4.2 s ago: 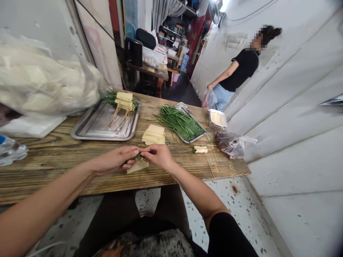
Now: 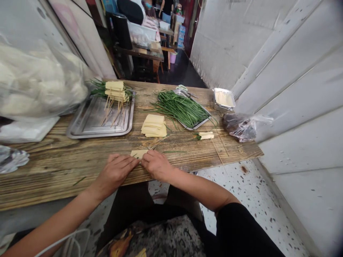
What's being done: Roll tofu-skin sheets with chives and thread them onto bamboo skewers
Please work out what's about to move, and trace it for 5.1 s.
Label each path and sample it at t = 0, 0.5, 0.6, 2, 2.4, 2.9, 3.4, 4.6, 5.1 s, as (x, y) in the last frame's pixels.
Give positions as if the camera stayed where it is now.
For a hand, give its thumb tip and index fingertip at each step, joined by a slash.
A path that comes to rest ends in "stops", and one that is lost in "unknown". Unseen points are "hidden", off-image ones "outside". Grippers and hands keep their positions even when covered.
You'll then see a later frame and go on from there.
left hand: (130, 166)/(140, 162) (137, 162)/(139, 163) (136, 161)/(139, 163) (133, 166)/(138, 164) (137, 160)/(139, 164) (130, 167)/(138, 163) (132, 162)/(139, 162) (133, 162)/(138, 156) (135, 168)/(139, 153)
right hand: (139, 163)/(143, 165) (140, 163)/(145, 164) (139, 163)/(145, 163) (139, 161)/(144, 164) (137, 162)/(144, 162) (134, 162)/(144, 164) (137, 161)/(142, 161) (140, 165)/(137, 157) (139, 163)/(136, 155)

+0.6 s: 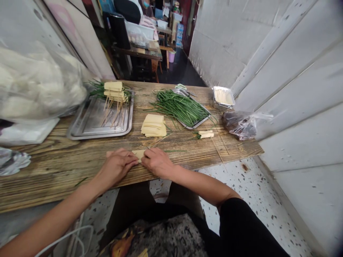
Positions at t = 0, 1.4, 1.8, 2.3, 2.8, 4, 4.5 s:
left hand: (137, 161)/(139, 163) (133, 166)/(139, 164) (138, 160)/(139, 164) (131, 167)/(139, 163) (132, 161)/(139, 162) (134, 162)/(139, 156) (136, 168)/(140, 153)
right hand: (140, 163)/(146, 163) (139, 161)/(145, 163) (138, 162)/(144, 162) (135, 162)/(145, 164) (138, 161)/(143, 161) (140, 165)/(138, 157) (140, 163)/(136, 155)

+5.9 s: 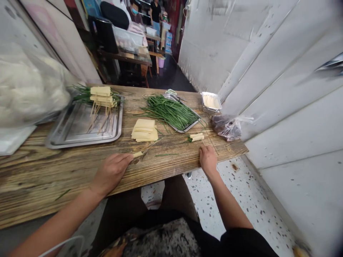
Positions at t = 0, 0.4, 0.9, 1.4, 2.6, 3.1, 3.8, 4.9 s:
bamboo skewer with tofu-chive rolls: (197, 137) (197, 138) (154, 167) (141, 172) (138, 170) (135, 165) (138, 160) (199, 140)
right hand: (201, 149)/(201, 148) (208, 146)/(205, 148) (177, 174)/(169, 175) (162, 183)/(157, 175) (158, 177)/(156, 183) (157, 175)/(153, 179) (155, 169)/(150, 167) (176, 134)/(176, 135)

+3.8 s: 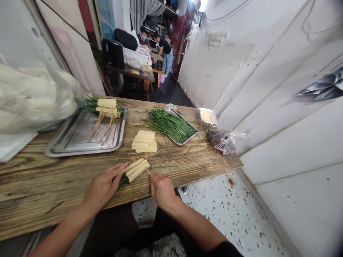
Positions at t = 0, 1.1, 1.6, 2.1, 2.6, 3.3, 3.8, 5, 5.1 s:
bamboo skewer with tofu-chive rolls: (138, 171) (196, 154) stops
pale yellow tofu-skin sheet: hidden hidden (143, 137) (141, 165) (142, 171) (143, 171) (142, 172) (155, 194) (155, 194)
long bunch of green chives: hidden hidden hidden hidden hidden (175, 123) (178, 124) (137, 174) (139, 176)
left hand: (124, 171)/(130, 165) (132, 175)/(136, 168) (135, 174)/(140, 168) (134, 179)/(141, 169) (135, 181)/(138, 178) (135, 181)/(139, 178) (134, 179)/(138, 176) (172, 156)/(159, 165) (170, 161)/(159, 168)
right hand: (152, 182)/(147, 179) (175, 147)/(175, 147) (147, 136)/(147, 138) (136, 179)/(139, 176) (186, 132)/(186, 132) (181, 132)/(183, 129) (188, 127)/(188, 129) (164, 152)/(167, 158) (162, 156)/(165, 162)

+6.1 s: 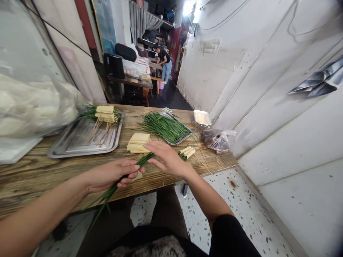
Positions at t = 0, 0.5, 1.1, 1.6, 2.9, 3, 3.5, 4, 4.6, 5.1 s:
long bunch of green chives: (125, 176) (123, 180) (111, 189) (145, 160) (127, 172) (129, 174) (131, 163) (132, 160) (138, 160) (134, 169)
left hand: (144, 167)/(143, 173) (147, 171)/(136, 176) (147, 170)/(137, 175) (144, 164)/(136, 171) (136, 159)/(137, 170) (136, 158)/(138, 170) (141, 161)/(137, 169) (140, 161)/(138, 167) (140, 170)/(130, 178) (141, 177)/(129, 182)
right hand: (148, 159)/(141, 147) (146, 167)/(135, 161) (140, 169)/(143, 169) (141, 163)/(147, 168) (144, 161)/(146, 163) (141, 162)/(144, 164) (146, 156)/(145, 154) (141, 151)/(146, 158) (159, 137)/(159, 139) (138, 172)/(141, 174)

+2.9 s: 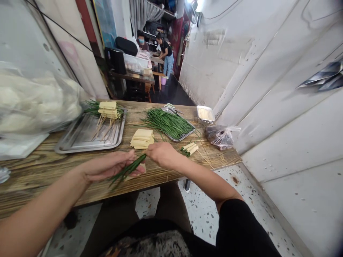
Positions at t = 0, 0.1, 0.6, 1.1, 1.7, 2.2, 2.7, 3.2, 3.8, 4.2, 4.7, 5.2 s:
long bunch of green chives: (131, 167) (133, 169) (135, 158) (136, 156) (141, 156) (138, 164) (145, 151) (145, 147) (145, 163) (140, 156) (140, 157) (135, 155)
left hand: (140, 155)/(141, 166) (140, 154)/(142, 165) (145, 157)/(141, 165) (144, 157)/(142, 163) (144, 165)/(135, 173) (145, 172)/(134, 177) (146, 149)/(143, 155) (145, 153)/(143, 162) (149, 166)/(138, 172) (137, 151)/(135, 163) (140, 152)/(144, 150) (140, 153)/(136, 161)
right hand: (148, 156)/(150, 159) (145, 158)/(148, 160) (150, 152)/(148, 149) (144, 147)/(149, 154) (162, 133)/(162, 135) (142, 167)/(145, 170) (141, 146)/(149, 154) (140, 146)/(144, 154) (147, 166)/(152, 167) (143, 161)/(145, 169) (134, 162)/(132, 170) (137, 164)/(133, 155)

